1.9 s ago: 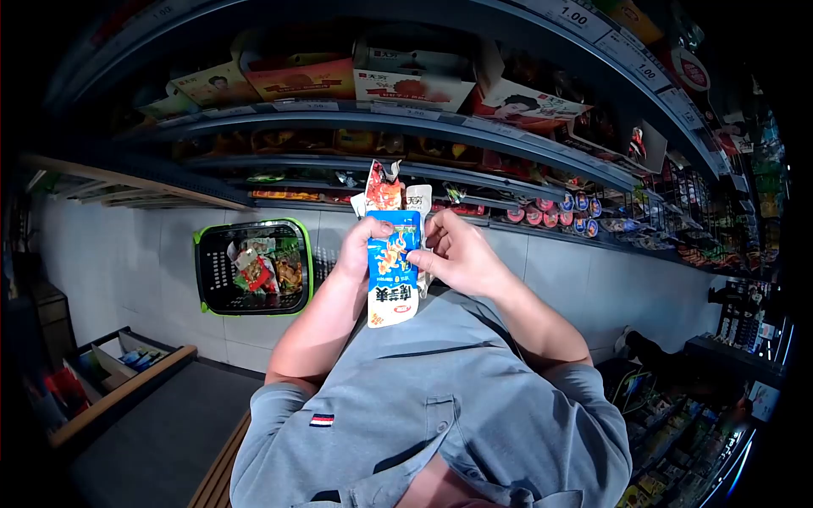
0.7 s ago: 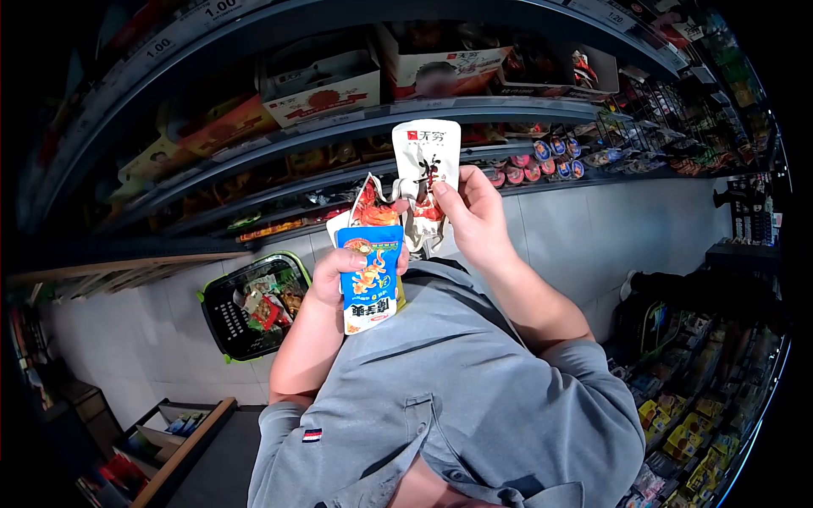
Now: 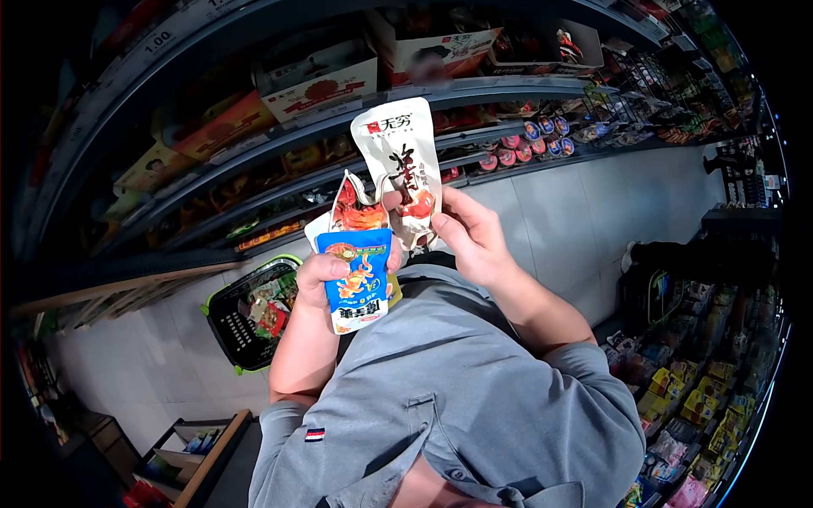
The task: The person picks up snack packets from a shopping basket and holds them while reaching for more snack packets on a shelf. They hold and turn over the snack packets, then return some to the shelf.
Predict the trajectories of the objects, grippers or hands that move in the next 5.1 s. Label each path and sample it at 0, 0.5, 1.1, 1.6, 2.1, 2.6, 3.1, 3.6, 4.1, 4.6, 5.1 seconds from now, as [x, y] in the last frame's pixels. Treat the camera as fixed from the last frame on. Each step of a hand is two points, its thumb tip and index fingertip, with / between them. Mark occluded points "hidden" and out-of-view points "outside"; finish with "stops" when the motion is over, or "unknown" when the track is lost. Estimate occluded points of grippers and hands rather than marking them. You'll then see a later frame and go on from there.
cream braised-meat snack packet: [405, 173] [493, 127] [597, 85] [617, 67] [641, 42] [652, 37] [672, 50] [660, 56] [656, 58] [676, 59] [680, 59]
second cream braised-meat snack packet: hidden hidden hidden hidden hidden hidden hidden hidden [684, 24] [671, 30] [666, 38]
blue konjac snack packet: [356, 279] [452, 245] [587, 182] [612, 153] [635, 138] [658, 123] [679, 123] [663, 127] [664, 128] [681, 120] [684, 120]
white and orange roast chicken wing packet: [358, 216] [453, 179] [581, 131] [606, 103] [626, 81] [656, 78] [672, 83] [658, 82] [656, 87] [674, 80] [678, 77]
yellow and white konjac snack packets: [393, 291] [490, 255] hidden hidden hidden hidden hidden hidden hidden hidden hidden
left hand: [342, 267]/[397, 202] [446, 238]/[482, 167] [595, 172]/[582, 122] [623, 149]/[603, 108] [644, 136]/[622, 71] [678, 124]/[644, 75] [700, 125]/[651, 61] [682, 122]/[639, 62] [681, 127]/[641, 75] [699, 117]/[656, 64] [702, 117]/[658, 55]
right hand: [432, 216]/[416, 187] [517, 180]/[501, 158] [615, 132]/[602, 100] [637, 113]/[625, 84] [675, 111]/[648, 68] [677, 95]/[652, 59] unknown

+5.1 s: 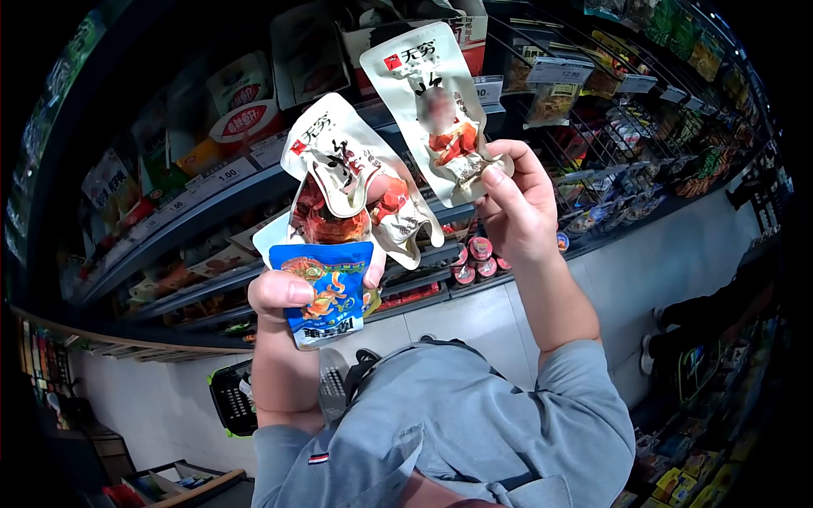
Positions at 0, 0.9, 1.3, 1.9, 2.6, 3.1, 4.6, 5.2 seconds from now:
cream braised-meat snack packet: [360, 171] [338, 100] [315, 36] [238, 187] [251, 261] [266, 260] hidden hidden
second cream braised-meat snack packet: [436, 112] [441, 57] outside outside outside hidden hidden hidden
blue konjac snack packet: [324, 292] [343, 251] [340, 170] [236, 299] [241, 344] [255, 336] [309, 343] [291, 345]
white and orange roast chicken wing packet: [330, 221] [371, 162] [379, 52] [254, 216] [259, 297] [274, 294] [327, 290] [304, 294]
left hand: [302, 290]/[371, 175] [326, 253]/[404, 164] [342, 157]/[413, 66] [218, 298]/[289, 223] [227, 351]/[288, 281] [242, 349]/[302, 282] [305, 326]/[352, 293] [285, 328]/[328, 296]
right hand: [490, 168]/[484, 148] [417, 192]/[485, 123] [461, 48]/[462, 20] [480, 7]/outside outside outside outside outside

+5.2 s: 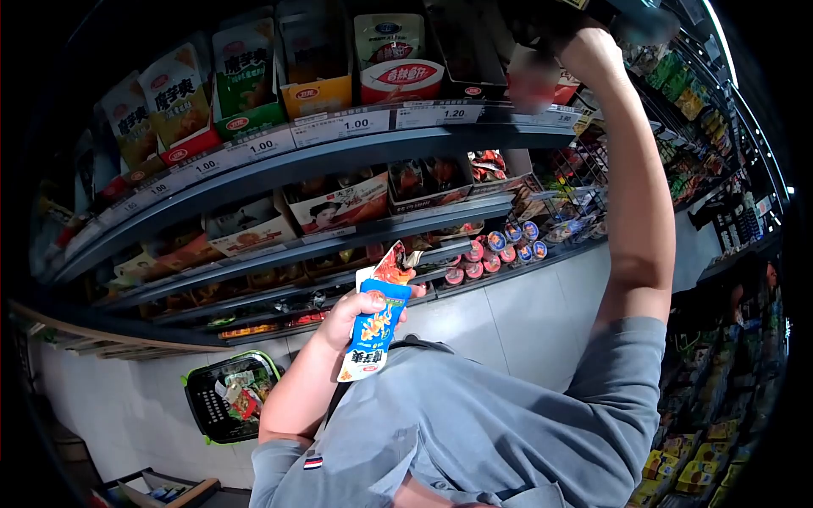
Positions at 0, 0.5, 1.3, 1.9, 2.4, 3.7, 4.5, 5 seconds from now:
blue konjac snack packet: [372, 328] [366, 310] [386, 322] [411, 254] [419, 242] [258, 308] [85, 155] [103, 113]
white and orange roast chicken wing packet: [391, 271] [373, 246] [397, 255] [360, 290] [385, 293] [209, 356] [143, 355] [143, 347]
yellow and white konjac snack packets: hidden hidden hidden [378, 337] [416, 336] [218, 400] [160, 395] [159, 390]
left hand: [376, 306]/[409, 275] [362, 276]/[396, 252] [388, 262]/[416, 265] [351, 291]/[373, 265] [383, 307]/[396, 258] [205, 374]/[236, 332] [138, 375]/[155, 320] [131, 354]/[156, 318]
right hand: [551, 28]/[558, 12] [540, 65]/[541, 40] [394, 318]/[397, 262] [453, 241]/[447, 250] [443, 265]/[447, 262] [262, 338]/[259, 334] [89, 178]/[100, 165] [106, 122]/[114, 99]

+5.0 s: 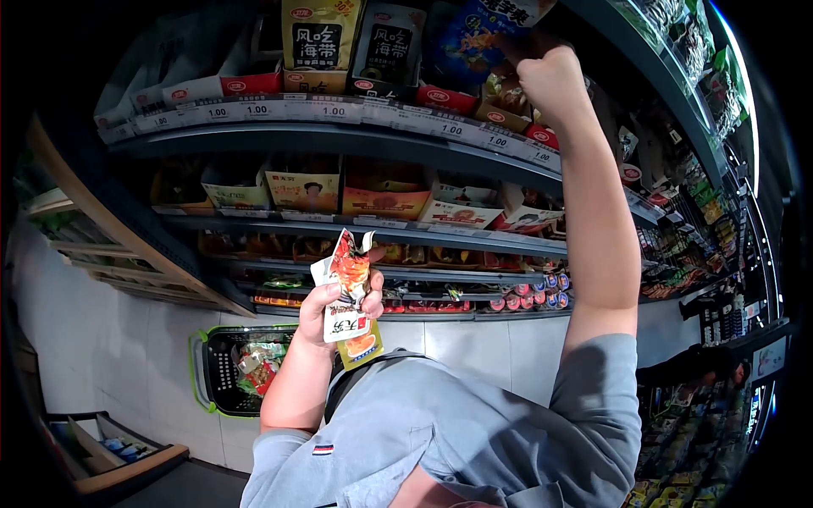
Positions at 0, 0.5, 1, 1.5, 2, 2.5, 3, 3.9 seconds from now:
blue konjac snack packet: [489, 32] [452, 40] [452, 66] hidden hidden hidden hidden hidden
white and orange roast chicken wing packet: [349, 283] [352, 280] [371, 273] [382, 282] [429, 310] [443, 265] [462, 262] [576, 252]
yellow and white konjac snack packets: [360, 343] [362, 345] [373, 341] [387, 350] [411, 359] [409, 321] [424, 305] [581, 281]
left hand: [333, 287]/[379, 253] [328, 281]/[368, 256] [350, 278]/[384, 251] [353, 279]/[403, 246] [410, 300]/[451, 295] [417, 304]/[428, 275] [437, 299]/[451, 274] [596, 277]/[570, 254]
right hand: [511, 52]/[504, 35] [473, 56]/[487, 23] [471, 48]/[474, 15] [462, 45]/[462, 14] [451, 311]/[435, 278] [469, 276]/[455, 277] [482, 288]/[469, 283] [579, 284]/[573, 269]

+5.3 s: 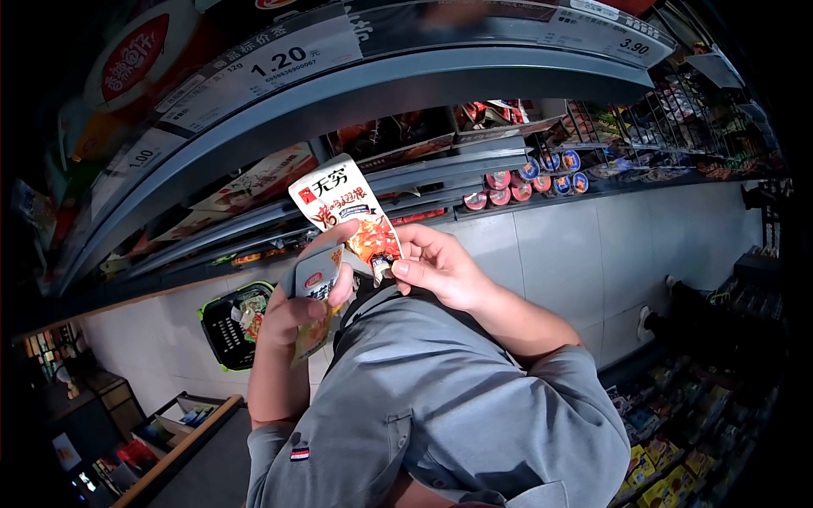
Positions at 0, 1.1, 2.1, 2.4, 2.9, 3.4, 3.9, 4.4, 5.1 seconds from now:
white and orange roast chicken wing packet: [349, 216] [395, 169] [390, 206] [367, 228] [350, 237] [355, 240] [363, 240] [355, 245] [363, 245]
yellow and white konjac snack packets: [318, 298] [340, 291] [343, 302] [330, 309] [322, 318] [323, 320] stops
red and white meat snack packet: hidden hidden hidden hidden hidden [473, 104] [486, 102] [489, 98] [502, 127]
left hand: [323, 311]/[353, 227] [352, 306]/[387, 230] [353, 318]/[387, 253] [332, 321]/[374, 256] [321, 332]/[354, 261] [324, 336]/[352, 263] [326, 335]/[357, 264] [323, 334]/[354, 267] [328, 336]/[362, 268]
right hand: [394, 266]/[378, 246] [427, 215]/[421, 219] [412, 253]/[414, 258] [400, 269]/[405, 273] [428, 140]/[450, 155] [484, 83]/[492, 69] [507, 95]/[515, 77] [513, 95]/[517, 84] [517, 140]/[528, 124]

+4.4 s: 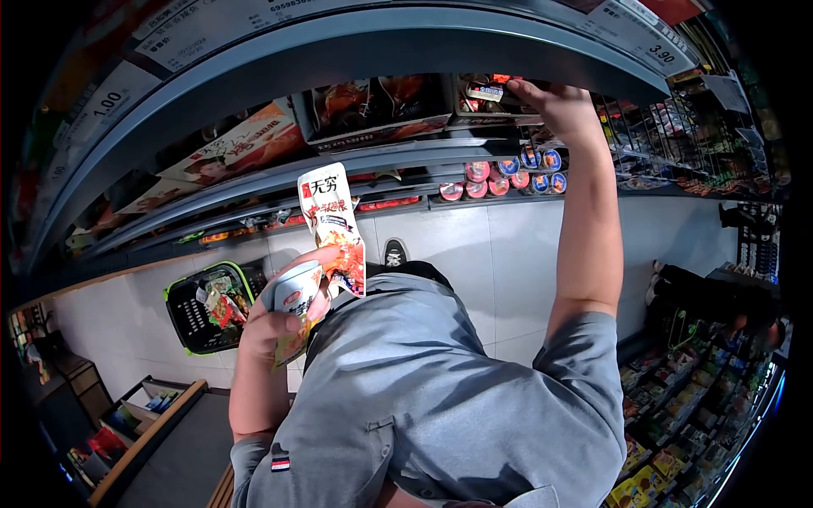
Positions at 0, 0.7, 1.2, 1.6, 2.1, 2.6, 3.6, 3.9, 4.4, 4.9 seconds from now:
white and orange roast chicken wing packet: [334, 227] [343, 229] [339, 220] [339, 214] [369, 203] [385, 106] hidden hidden hidden hidden
yellow and white konjac snack packets: [295, 311] [301, 310] [307, 305] [304, 303] [340, 310] [312, 318] [298, 315] [302, 315] [276, 309] [280, 296]
red and white meat snack packet: [489, 86] [506, 115] [496, 78] [487, 83] [487, 83] hidden hidden hidden hidden hidden
left hand: [295, 326]/[330, 252] [300, 328]/[339, 254] [319, 332]/[345, 248] [321, 334]/[348, 244] [359, 338]/[382, 253] [339, 349]/[353, 257] [312, 341]/[322, 266] [320, 333]/[329, 260] [251, 287]/[300, 227] [227, 256]/[291, 213]
right hand: [514, 86]/[519, 76] [519, 130]/[532, 116] [526, 77]/[527, 70] [519, 87]/[533, 70] [393, 205]/[370, 201] [404, 94]/[410, 85] [370, 87]/[356, 60] [414, 123]/[401, 78] [345, 87]/[361, 50] [333, 259]/[334, 212]

